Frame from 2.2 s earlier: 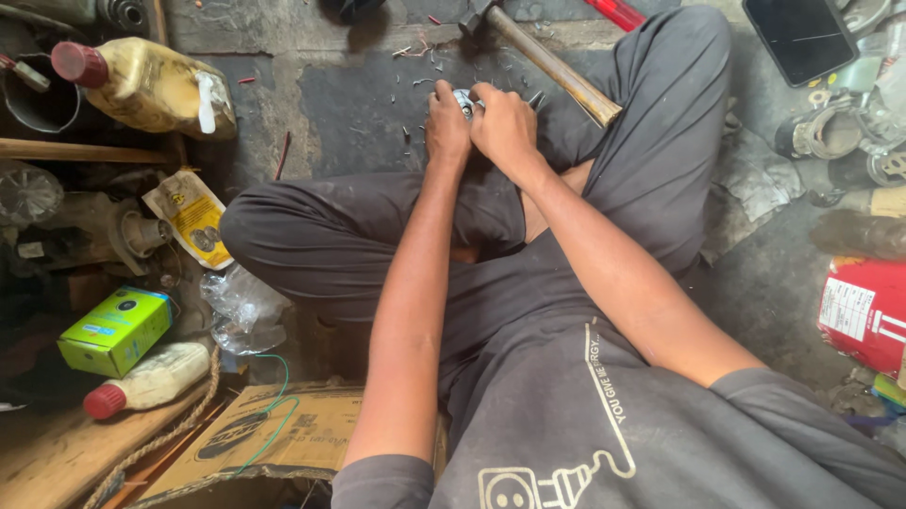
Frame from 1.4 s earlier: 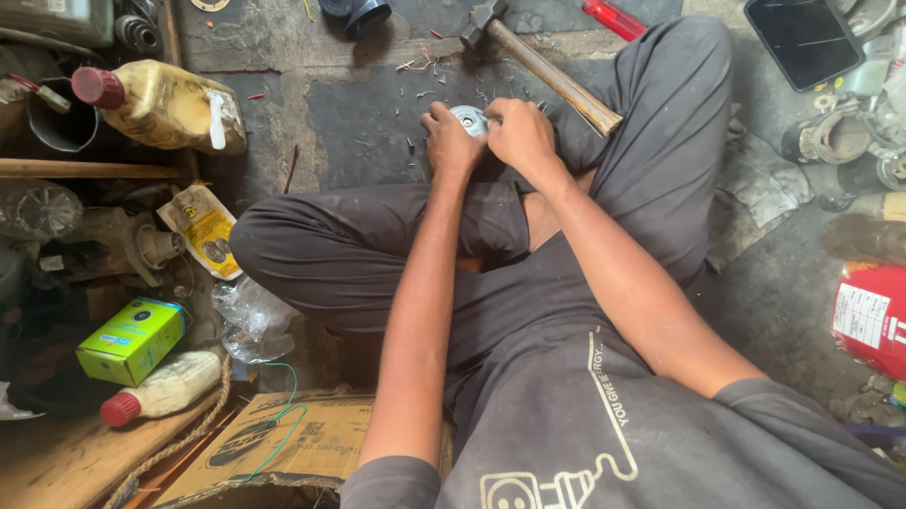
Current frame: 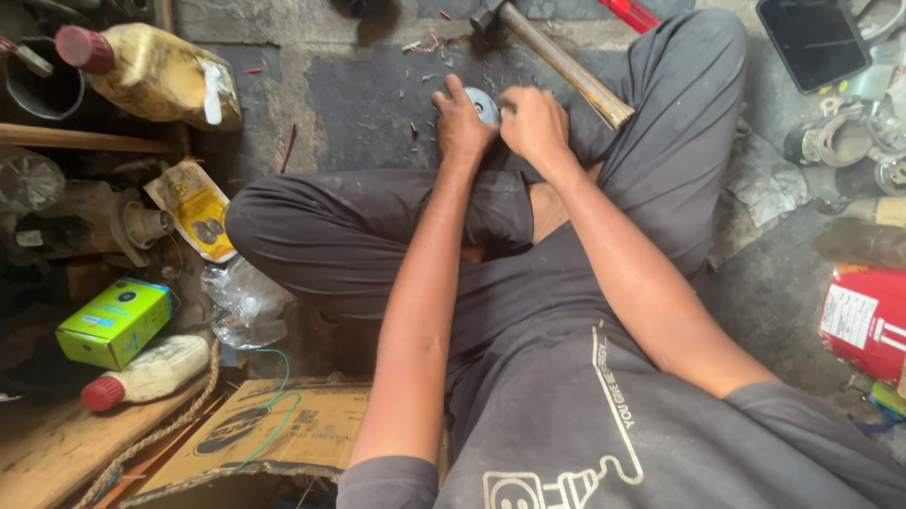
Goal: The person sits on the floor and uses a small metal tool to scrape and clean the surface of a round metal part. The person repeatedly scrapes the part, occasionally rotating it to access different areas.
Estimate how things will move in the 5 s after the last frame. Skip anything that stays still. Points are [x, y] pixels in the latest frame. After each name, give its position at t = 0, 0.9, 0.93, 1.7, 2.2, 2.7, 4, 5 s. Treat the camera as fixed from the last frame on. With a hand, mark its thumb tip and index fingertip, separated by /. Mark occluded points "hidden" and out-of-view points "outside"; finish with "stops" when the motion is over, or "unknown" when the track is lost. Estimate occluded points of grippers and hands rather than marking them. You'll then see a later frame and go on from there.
left hand: [503, 113]/[449, 78] [502, 113]/[449, 81] [502, 113]/[450, 81] [499, 108]/[452, 81] [504, 131]/[469, 81] [499, 114]/[453, 70] [498, 119]/[457, 76] [498, 117]/[457, 79]
right hand: [505, 110]/[499, 103] [502, 108]/[495, 100] [502, 107]/[496, 100] [497, 104]/[493, 94] [505, 91]/[502, 80] [504, 108]/[504, 104] stops

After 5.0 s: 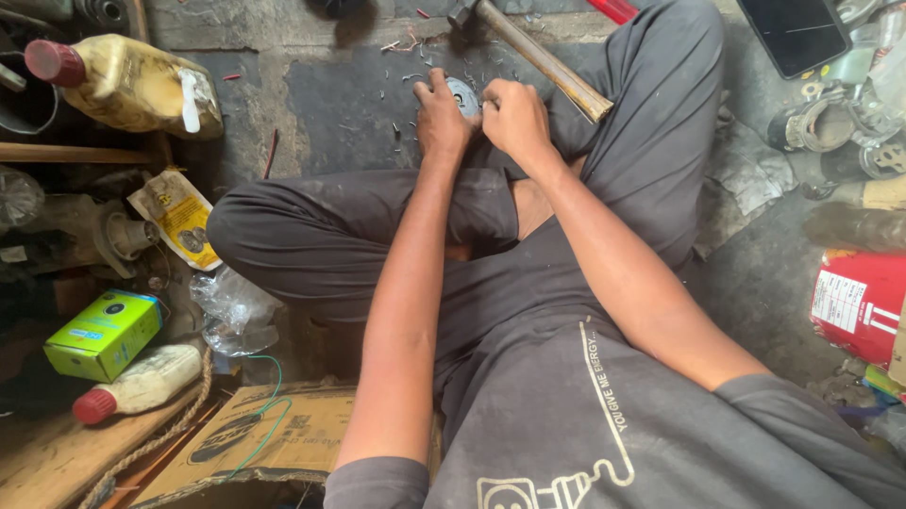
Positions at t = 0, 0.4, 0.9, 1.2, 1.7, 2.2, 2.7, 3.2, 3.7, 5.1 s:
left hand: [483, 113]/[439, 77] [481, 109]/[439, 74] [482, 107]/[439, 69] [482, 107]/[439, 72] [480, 109]/[440, 73] [479, 107]/[442, 74] [477, 108]/[443, 73] [468, 120]/[421, 66] [479, 107]/[435, 69] [475, 104]/[433, 66]

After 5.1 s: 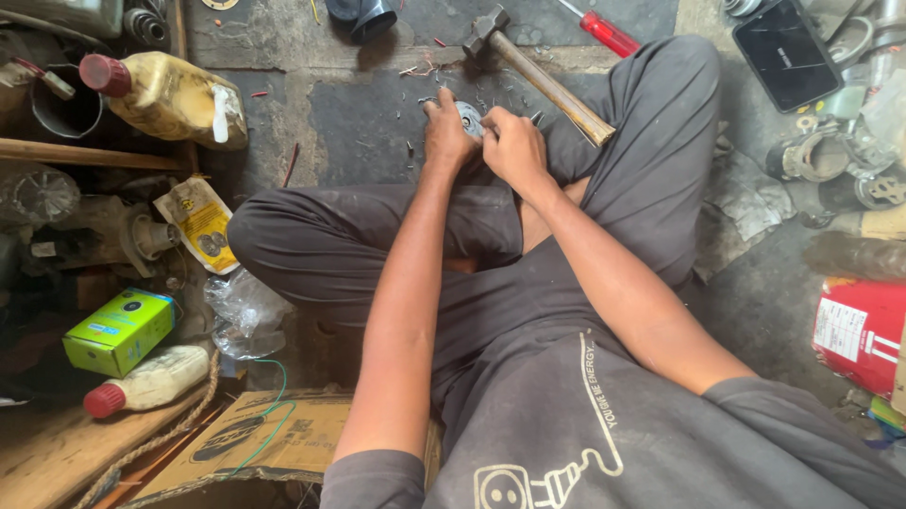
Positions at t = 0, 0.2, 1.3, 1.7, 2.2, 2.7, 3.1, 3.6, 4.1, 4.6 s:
round silver metal disc: [466, 122] [465, 125] [466, 125] [465, 128] [467, 132] [469, 128] [468, 125] [474, 107] [473, 105] [480, 102]
left hand: [484, 128]/[446, 92] [483, 128]/[447, 94] [484, 127]/[448, 94] [484, 129]/[446, 94] [486, 134]/[453, 102] [486, 135]/[454, 102] [488, 134]/[453, 100] [476, 97]/[472, 73] [460, 83]/[464, 82] [464, 85]/[470, 79]
right hand: [485, 124]/[484, 117] [484, 124]/[484, 117] [484, 124]/[486, 117] [483, 122]/[485, 116] [486, 130]/[486, 123] [487, 133]/[487, 126] [493, 129]/[493, 113] [492, 107]/[480, 98] [477, 115]/[473, 99] [485, 107]/[476, 98]

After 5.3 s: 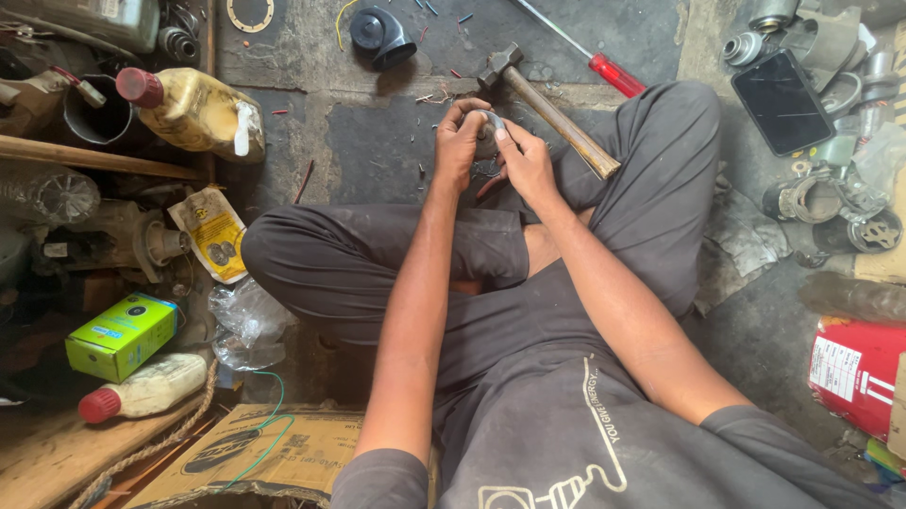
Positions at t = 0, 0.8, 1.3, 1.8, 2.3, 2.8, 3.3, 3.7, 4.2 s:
left hand: [481, 116]/[485, 107] [478, 115]/[488, 105] [481, 113]/[492, 103] [475, 104]/[480, 103] [489, 126]/[482, 93] [489, 126]/[483, 91] [491, 116]/[481, 86] stops

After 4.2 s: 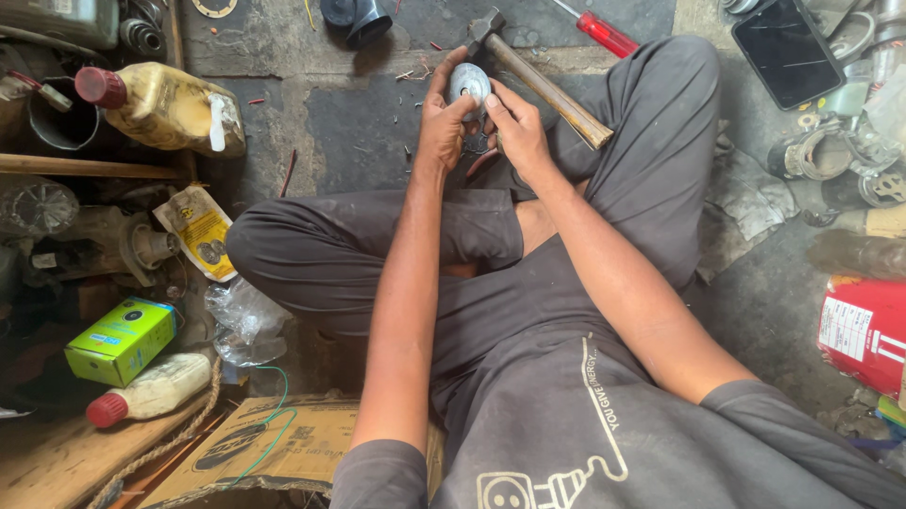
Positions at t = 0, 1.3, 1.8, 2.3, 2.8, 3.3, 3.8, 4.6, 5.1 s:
right hand: [490, 98]/[481, 80] [499, 86]/[488, 72] [504, 82]/[486, 82] [501, 88]/[487, 76] [497, 91]/[486, 77] stops

